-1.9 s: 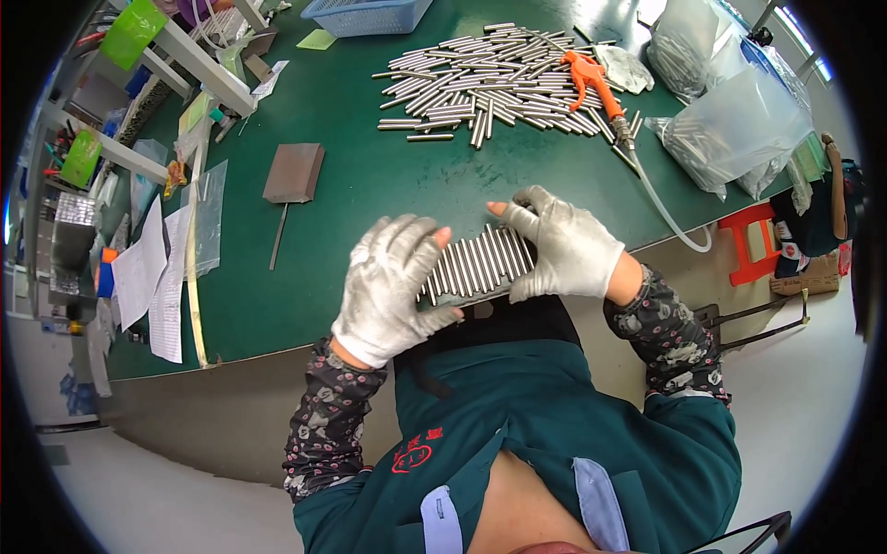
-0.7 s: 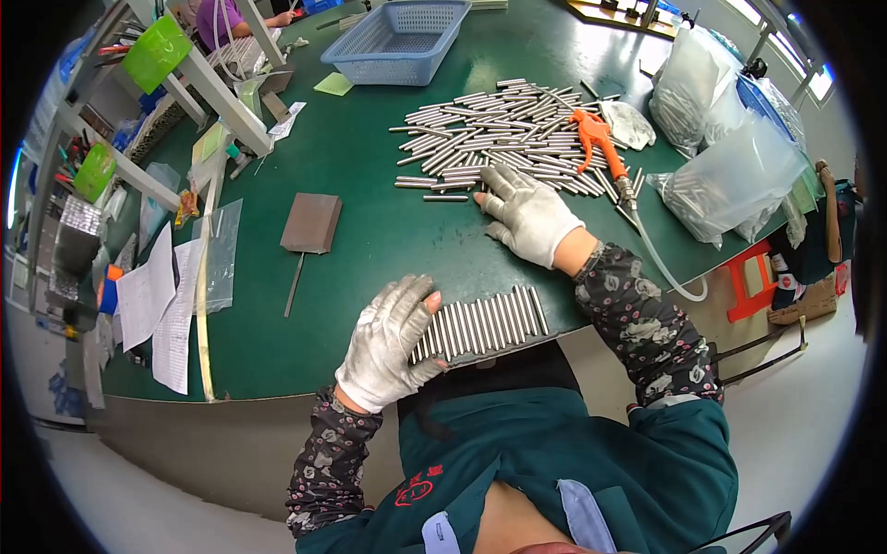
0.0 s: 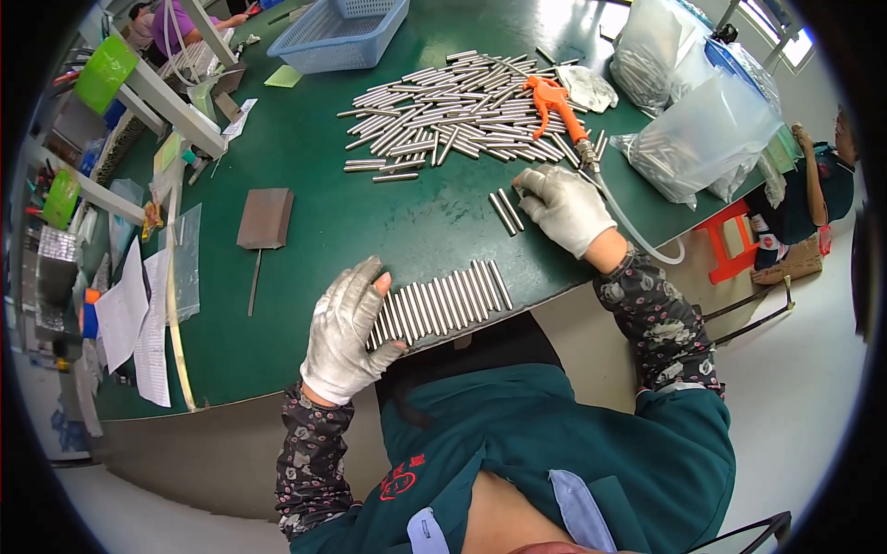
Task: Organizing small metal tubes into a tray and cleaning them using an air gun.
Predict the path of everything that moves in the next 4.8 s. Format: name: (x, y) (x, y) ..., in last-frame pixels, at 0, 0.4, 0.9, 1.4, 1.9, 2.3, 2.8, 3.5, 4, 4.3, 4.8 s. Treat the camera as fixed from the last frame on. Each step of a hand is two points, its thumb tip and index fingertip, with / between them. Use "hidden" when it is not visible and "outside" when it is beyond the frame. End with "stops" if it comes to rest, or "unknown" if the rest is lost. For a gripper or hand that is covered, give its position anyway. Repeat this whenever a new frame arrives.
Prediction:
row of metal tubes: (434, 306) (434, 306) (434, 306) (434, 306) (439, 305) (456, 301) stops
small bunch of metal tubes: (509, 211) (508, 209) (509, 223) (520, 281) (499, 286) (511, 279) stops
small bunch of metal tubes: hidden hidden hidden hidden hidden (500, 149) (519, 216) (519, 223) (539, 225) (555, 214) (547, 209)
left hand: (412, 346)/(389, 275) (410, 346)/(386, 274) (409, 344)/(386, 272) (410, 347)/(386, 274) (411, 346)/(389, 276) (411, 346)/(385, 275) (407, 345)/(380, 273) (404, 344)/(378, 271) (477, 264)/(481, 229) (523, 230)/(517, 218) (489, 186)/(498, 158)
right hand: (531, 200)/(516, 181) (522, 199)/(518, 178) (521, 213)/(503, 214) (509, 262)/(534, 256) (508, 322)/(481, 257) (497, 165)/(504, 140) (525, 225)/(526, 201) (530, 234)/(529, 211) (555, 230)/(556, 217) (574, 224)/(572, 217) (542, 227)/(558, 202)

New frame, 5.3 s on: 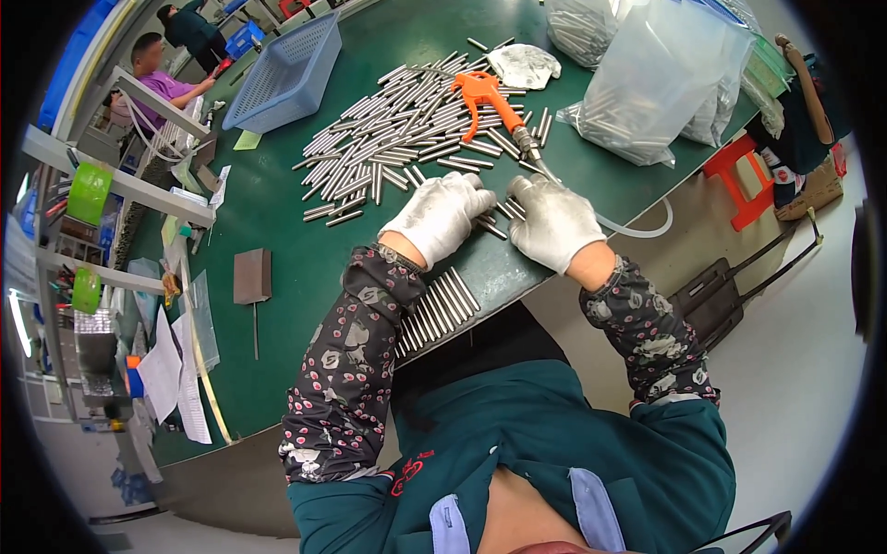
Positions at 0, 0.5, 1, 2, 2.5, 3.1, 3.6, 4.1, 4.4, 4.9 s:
row of metal tubes: (419, 320) (419, 320) (419, 320) (446, 302) (448, 308) (440, 314) stops
small bunch of metal tubes: (509, 212) (504, 217) (500, 220) (487, 277) (482, 283) (490, 279) stops
small bunch of metal tubes: hidden hidden hidden (464, 162) (464, 162) (462, 163) (496, 252) (507, 263) stops
small bunch of metal tubes: hidden hidden hidden (420, 182) (420, 182) (420, 182) (421, 189) (492, 212) (501, 220) (509, 196)
left hand: (469, 218)/(485, 204) (476, 230)/(492, 208) (472, 229)/(474, 208) (459, 333)/(435, 251) (469, 335)/(450, 264) (412, 306)/(387, 248) (405, 196)/(419, 182) (483, 217)/(480, 211) (477, 223)/(489, 208) (509, 198)/(505, 194)
right hand: (522, 216)/(522, 202) (519, 219)/(515, 199) (507, 234)/(511, 207) (494, 309)/(466, 243) (487, 311)/(469, 252) (470, 181)/(480, 160) (515, 248)/(520, 240) (511, 217)/(516, 206) (528, 221)/(532, 219) (525, 236)/(532, 228)

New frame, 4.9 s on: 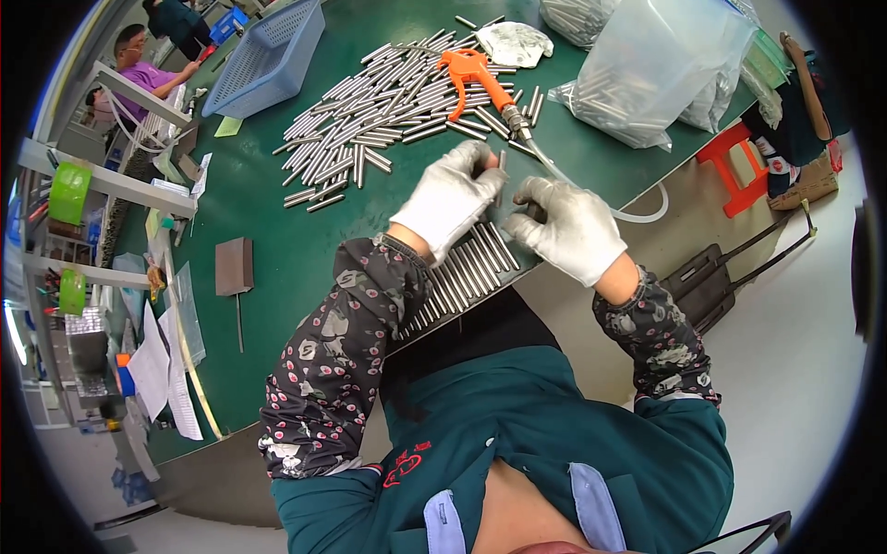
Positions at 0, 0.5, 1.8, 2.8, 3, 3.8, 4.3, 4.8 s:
orange air gun: (470, 71) (470, 71) (468, 71) (564, 277) (605, 294) (605, 357) (608, 368) (621, 354)
row of metal tubes: (437, 292) (437, 292) (405, 295) (415, 332) (415, 332) (474, 287) stops
small bunch of metal tubes: (499, 177) (495, 236) hidden hidden hidden hidden hidden hidden
left hand: (499, 180)/(494, 176) (474, 239)/(490, 218) (512, 319)/(523, 244) (484, 269)/(482, 228) (518, 271)/(522, 189) (473, 331)/(517, 233) (481, 323)/(515, 234) (476, 324)/(517, 234)
right hand: (515, 220)/(523, 211) (532, 196)/(539, 188) (511, 136)/(523, 111) (575, 360)/(537, 306) (596, 359)/(574, 331) (596, 389)/(598, 376) (612, 385)/(611, 372) (603, 387)/(599, 374)

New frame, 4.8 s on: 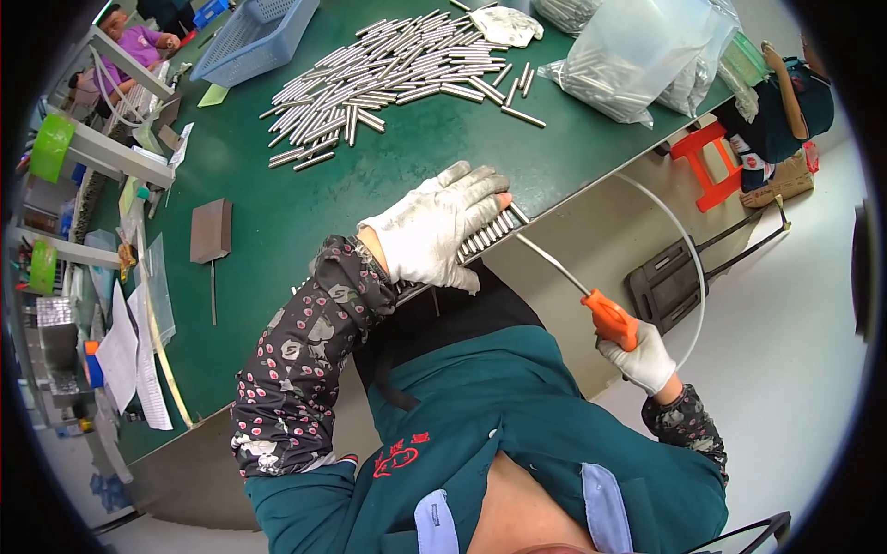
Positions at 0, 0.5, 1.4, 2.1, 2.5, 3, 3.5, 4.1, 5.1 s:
orange air gun: (611, 320) (596, 328) (556, 349) (554, 340) (535, 353) (524, 345) (520, 346) (517, 347) (513, 357)
row of metal tubes: (471, 242) (466, 246) (428, 254) (420, 260) (397, 261) (394, 264) (396, 262) (407, 255) (408, 256)
left hand: (466, 288)/(509, 195) (469, 287)/(508, 191) (403, 326)/(425, 223) (407, 328)/(427, 223) (346, 359)/(339, 260) (352, 353)/(345, 262) (350, 358)/(320, 257) (338, 345)/(300, 277) (367, 354)/(353, 262)
right hand: (594, 356)/(589, 343) (589, 351)/(586, 339) (558, 367)/(556, 355) (555, 369)/(552, 355) (541, 368)/(543, 361) (534, 368)/(528, 357) (527, 371)/(522, 357) stops

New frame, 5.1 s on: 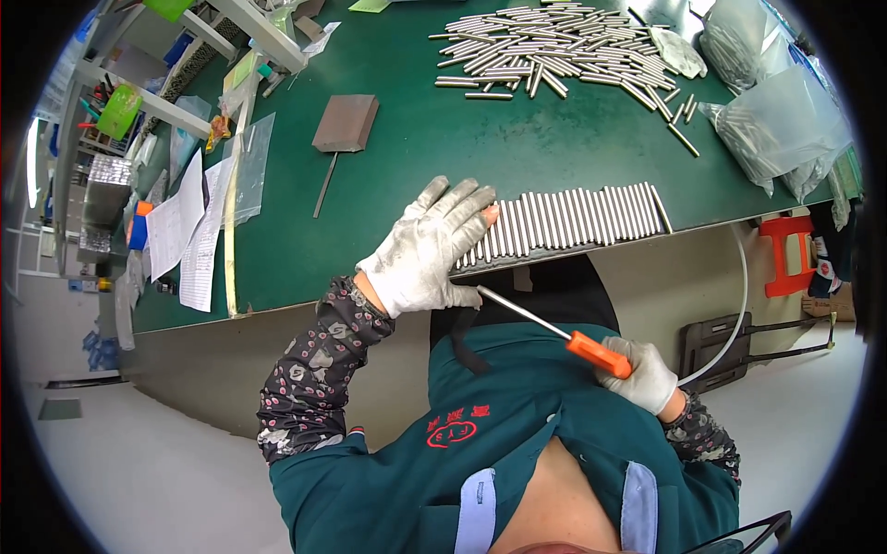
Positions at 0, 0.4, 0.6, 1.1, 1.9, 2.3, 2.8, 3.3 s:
orange air gun: (597, 355) (609, 351) (618, 351) (623, 352) (647, 358) (722, 147) (659, 51) (679, 54)
row of metal tubes: (550, 222) (555, 222) (561, 222) (569, 222) (562, 222) (556, 222) stops
left hand: (467, 303)/(497, 207) (467, 304)/(498, 205) (495, 293)/(517, 172) (517, 287)/(558, 186) (520, 287)/(552, 190) (527, 277)/(539, 177) (546, 272)/(538, 183) (554, 266)/(549, 182)
right hand: (603, 370)/(602, 357) (611, 373)/(610, 363) (613, 372)/(615, 364) (620, 373)/(623, 365) (647, 373)/(647, 361) (722, 195)/(711, 175) (666, 65)/(670, 52) (690, 84)/(690, 55)

